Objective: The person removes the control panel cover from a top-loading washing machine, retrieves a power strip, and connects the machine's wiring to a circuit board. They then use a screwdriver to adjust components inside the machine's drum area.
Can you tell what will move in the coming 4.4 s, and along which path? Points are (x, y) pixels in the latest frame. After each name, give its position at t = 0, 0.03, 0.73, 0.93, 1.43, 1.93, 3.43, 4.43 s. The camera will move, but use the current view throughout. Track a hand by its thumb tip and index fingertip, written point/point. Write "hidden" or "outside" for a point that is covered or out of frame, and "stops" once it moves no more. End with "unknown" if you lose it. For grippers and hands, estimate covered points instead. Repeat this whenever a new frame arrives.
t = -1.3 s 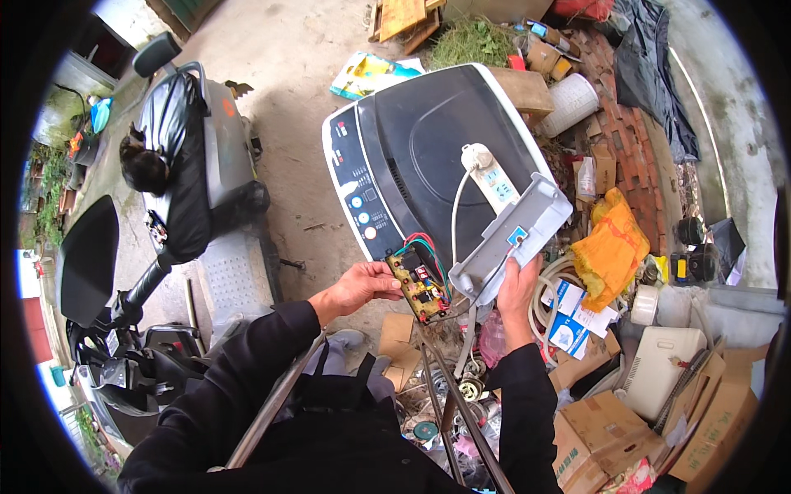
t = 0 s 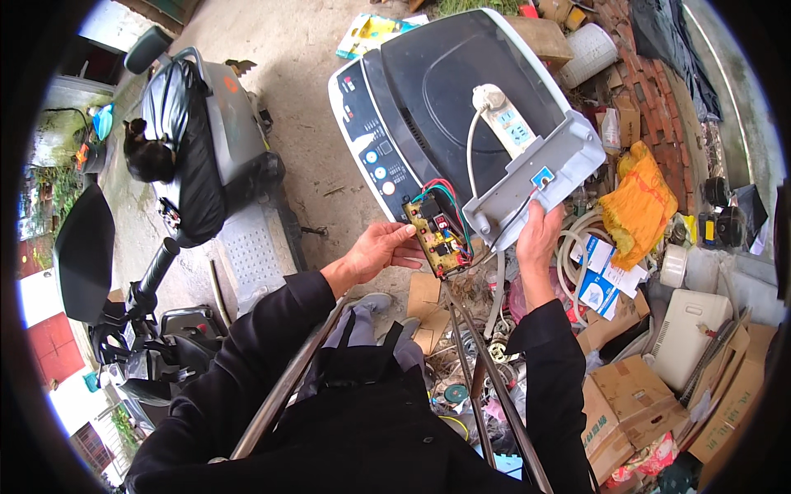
gray plastic panel cover: (535, 180) (535, 181) (534, 181) (536, 182) (534, 182) (536, 183) (531, 171) (440, 142)
left hand: (413, 224)/(423, 236) (412, 224)/(423, 237) (425, 250)/(424, 248) (425, 253)/(430, 251) (439, 263)/(442, 248) (438, 266)/(442, 247) (422, 244)/(420, 249) (417, 240)/(419, 250)
right hand: (538, 202)/(542, 187) (538, 201)/(541, 186) (539, 205)/(543, 188) (540, 203)/(542, 188) (539, 204)/(542, 186) (539, 204)/(543, 186) (536, 195)/(544, 179) (471, 156)/(476, 138)

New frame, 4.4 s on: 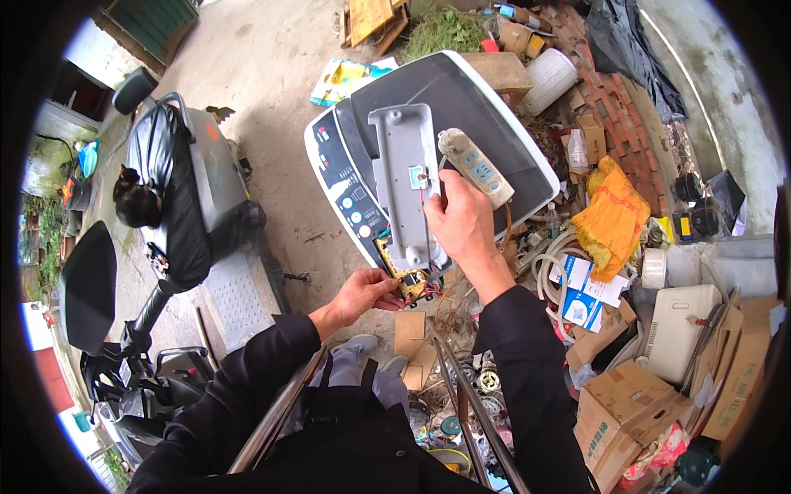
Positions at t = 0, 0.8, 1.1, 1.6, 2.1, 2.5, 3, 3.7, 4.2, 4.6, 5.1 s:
gray plastic panel cover: (408, 185) (416, 199) stops
white power strip: (477, 169) (477, 162) (496, 169) (514, 199) (557, 210) (549, 262) (531, 369) (404, 445) (355, 464) (357, 471) (357, 478)
white power plug with cord: (452, 143) (464, 142) (488, 149) (510, 169) (507, 154) (474, 138) (485, 148) stops
metal crutch: (284, 405) (284, 405) (284, 405) (284, 405) (284, 405) (284, 405) (284, 405) (293, 347) (321, 343) (356, 405) (416, 438)
metal crutch: (467, 408) (467, 408) (467, 408) (467, 408) (467, 408) (467, 408) (467, 408) (376, 491) (325, 483) stops
left hand: (396, 279)/(399, 288) (361, 255)/(359, 255) (450, 180)/(443, 159) (513, 185)/(498, 165) (519, 167)/(497, 149) (478, 152)/(468, 123) (422, 340)/(425, 337) (335, 343)/(327, 331) (336, 312)/(334, 313) (353, 380)/(350, 373) (414, 394)/(404, 386)
right hand: (438, 195)/(442, 178) (477, 188)/(501, 171) (489, 193)/(515, 181) (502, 216)/(531, 185) (537, 227)/(561, 213) (557, 281)/(551, 266) (507, 392)/(529, 370) (370, 452)/(376, 449) (328, 464)/(332, 463) (336, 460)/(341, 461) (337, 467)/(340, 467)

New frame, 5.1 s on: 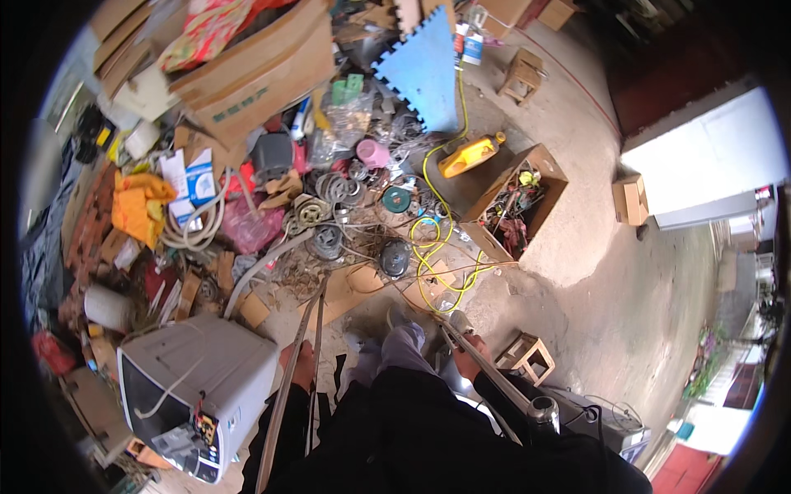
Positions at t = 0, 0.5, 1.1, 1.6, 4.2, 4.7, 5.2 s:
white power strip: (460, 325) (483, 314) (489, 314) (493, 299) (513, 214) stops
metal crutch: (297, 370) (291, 331) (287, 327) (303, 322) hidden (535, 135) (454, 380)
metal crutch: (480, 364) (486, 362) (483, 359) (484, 346) hidden hidden (529, 206)
left hand: (306, 344)/(308, 353) (306, 309)/(301, 317) (313, 303)/(307, 311) (335, 308)/(327, 302) unknown
right hand: (460, 346)/(460, 342) (472, 342)/(474, 337) (476, 346)/(479, 339) (483, 340)/(484, 329) (486, 215)/(484, 214) (467, 189)/(465, 189) (485, 248)/(486, 231)

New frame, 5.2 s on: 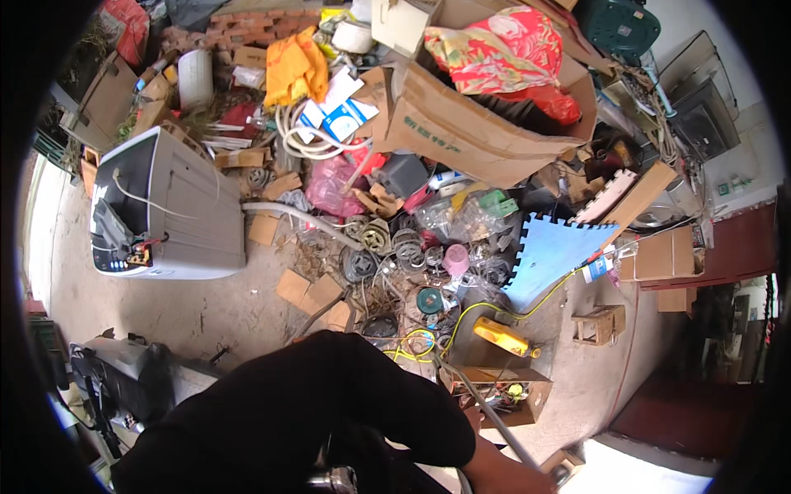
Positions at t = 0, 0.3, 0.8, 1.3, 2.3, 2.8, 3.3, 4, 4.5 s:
metal crutch: (324, 475) (286, 366) (246, 389) (210, 380) (191, 349) (185, 349) (193, 358) (187, 321) (158, 309)
metal crutch: (494, 420) (453, 416) (440, 430) (401, 456) (361, 318) (347, 309) (328, 308) (365, 266) (365, 266)
left hand: outside (333, 320)/(329, 314) (293, 342)/(291, 347) (224, 318)/(224, 324) (211, 306)/(213, 307) (210, 304)/(211, 306) (215, 311)/(217, 314) (218, 289)/(218, 287) (218, 127)/(242, 117)
right hand: (437, 408)/(453, 399) (431, 423)/(450, 411) (421, 433)/(435, 420) (374, 456)/(388, 452) (339, 303)/(347, 305) (327, 288)/(331, 290) (307, 306)/(315, 301) (351, 196)/(351, 182) (276, 166)/(265, 162)

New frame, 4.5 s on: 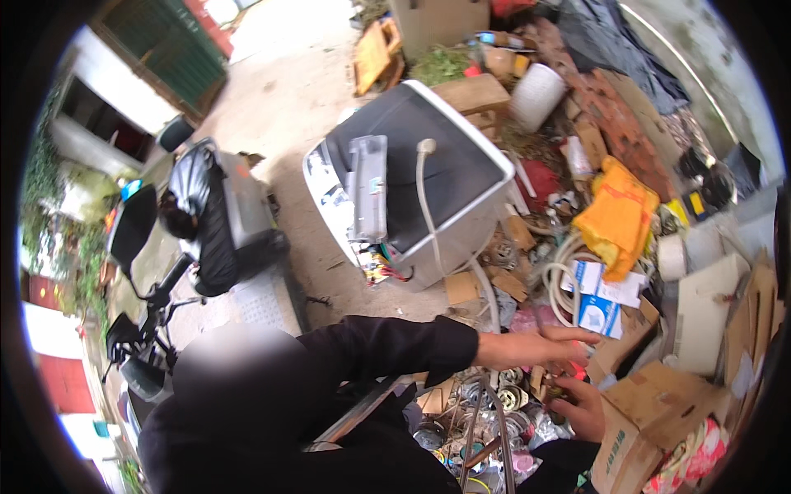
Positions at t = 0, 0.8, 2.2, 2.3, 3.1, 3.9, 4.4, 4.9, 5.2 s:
white power plug with cord: (426, 147) (426, 147) (426, 147) (426, 147) (426, 147) (426, 147) (426, 147) (418, 153) (503, 129)
clear bubble wrap bag: hidden (748, 366) (588, 289) (584, 288) (513, 356) (325, 340) (313, 270) (342, 235) (356, 237)
long screwdriver with yellow-black handle: hidden (517, 283) (529, 291) (526, 291) (488, 327) (311, 297) (293, 252) (336, 202) (362, 211)
metal crutch: (486, 438) (486, 438) (486, 438) (486, 438) (486, 438) (481, 438) (443, 400) (448, 376) (448, 376)
left hand: (576, 355)/(589, 344) (534, 266)/(543, 307) (565, 294)/(574, 285) (561, 295)/(571, 287) (494, 348)/(498, 351) (324, 326)/(336, 332) (307, 267)/(321, 255) (350, 210)/(349, 223) (364, 217)/(363, 226)
right hand: (555, 405)/(553, 383) (744, 360)/(746, 363) (566, 316)/(581, 312) (570, 318)/(587, 312) (530, 411)/(533, 405) (470, 422)/(474, 421) (447, 395)/(453, 391) (428, 202)/(438, 204) (515, 185)/(520, 194)

